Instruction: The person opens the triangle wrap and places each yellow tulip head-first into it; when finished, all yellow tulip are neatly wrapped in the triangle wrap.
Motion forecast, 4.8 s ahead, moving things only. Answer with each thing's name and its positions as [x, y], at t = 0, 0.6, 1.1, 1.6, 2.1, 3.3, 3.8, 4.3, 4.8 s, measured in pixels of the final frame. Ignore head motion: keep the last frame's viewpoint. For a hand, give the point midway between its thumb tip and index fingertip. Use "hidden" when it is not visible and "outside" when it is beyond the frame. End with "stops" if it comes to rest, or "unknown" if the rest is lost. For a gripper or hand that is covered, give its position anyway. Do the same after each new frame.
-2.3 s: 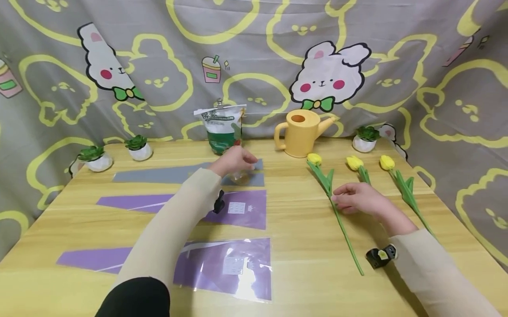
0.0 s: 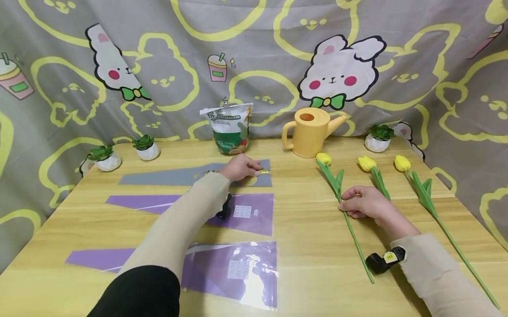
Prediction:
left hand: [262, 173] [259, 171] [257, 172] [257, 172] [260, 174] [259, 174] [257, 172] [254, 167] [253, 166]
right hand: [342, 204] [342, 204] [342, 205] [342, 205] [343, 206] [343, 205] [344, 206] [345, 200] [348, 194]

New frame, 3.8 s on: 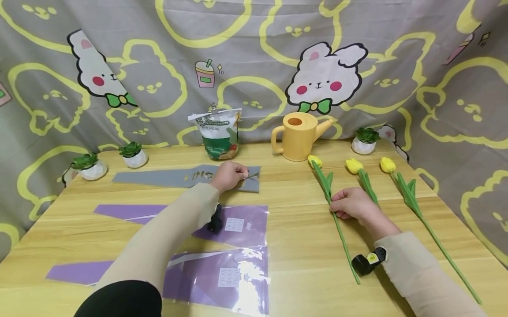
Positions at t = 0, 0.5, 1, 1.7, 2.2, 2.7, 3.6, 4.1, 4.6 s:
yellow tulip: [331, 207] [333, 203] [334, 200] [337, 188] [335, 181] [333, 167] [300, 169] [281, 172] [271, 174]
right hand: [332, 208] [333, 202] [336, 196] [339, 184] [339, 178] [336, 167] [300, 169] [280, 171] [268, 175]

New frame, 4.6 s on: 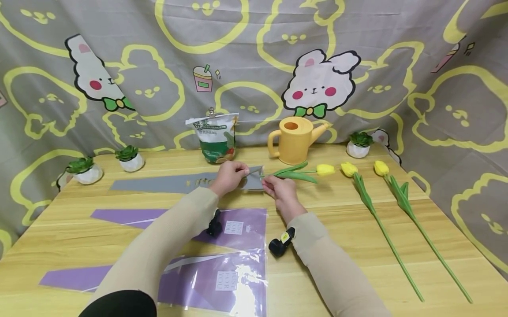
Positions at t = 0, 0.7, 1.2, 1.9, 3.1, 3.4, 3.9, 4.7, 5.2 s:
yellow tulip: [268, 177] [263, 178] [263, 178] [263, 176] [249, 179] [245, 179] [241, 180] [225, 180] [219, 180]
right hand: [265, 178] [294, 173] [329, 163] [327, 168] [310, 174] [305, 175] [298, 177] [282, 175] [273, 177]

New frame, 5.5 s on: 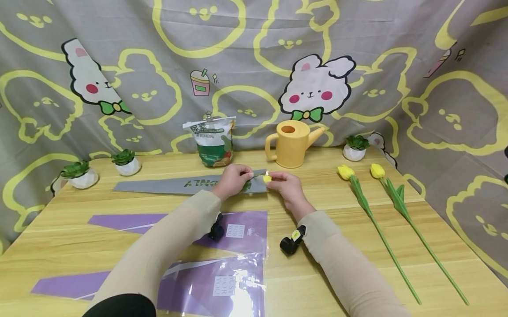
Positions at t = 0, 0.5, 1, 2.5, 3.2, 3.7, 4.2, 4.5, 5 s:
purple triangle wrap: [201, 230] [201, 230] [201, 230] [201, 230] [201, 230] [171, 228] [175, 222] [179, 220] [183, 216]
left hand: [253, 176] [255, 176] [257, 177] [258, 199] [261, 225] [261, 227] stops
right hand: [268, 180] [266, 181] [266, 183] [334, 169] [377, 202] [373, 216] [371, 223] stops

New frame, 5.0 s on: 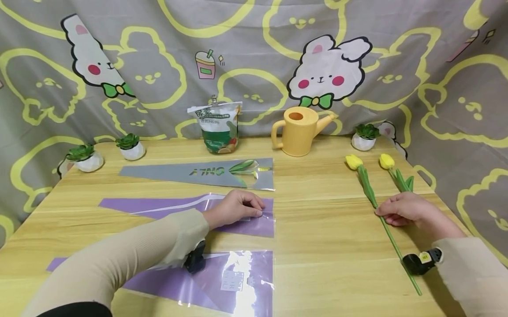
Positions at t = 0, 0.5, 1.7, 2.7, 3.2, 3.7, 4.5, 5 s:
yellow tulip: [377, 210] [374, 201] [359, 183] [334, 185] [315, 194] [304, 199] [297, 200] [290, 201]
left hand: [262, 216] [261, 217] [260, 210] [263, 203] [266, 200] stops
right hand: [379, 216] [376, 204] [361, 182] [335, 184] [312, 196] [302, 202] [295, 206] [293, 211]

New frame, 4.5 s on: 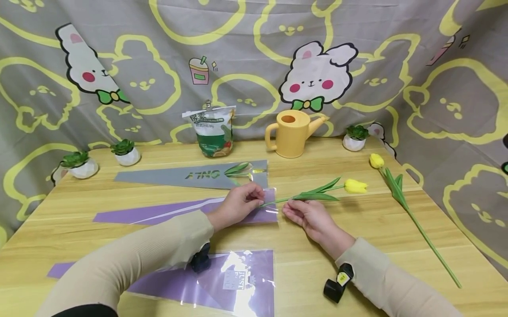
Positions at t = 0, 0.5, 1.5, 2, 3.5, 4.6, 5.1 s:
yellow tulip: [291, 199] [284, 201] [281, 200] [282, 200] [271, 199] [253, 206] [253, 210]
right hand: [289, 205] [287, 210] [334, 174] [323, 185] [315, 193] [286, 206] [290, 205]

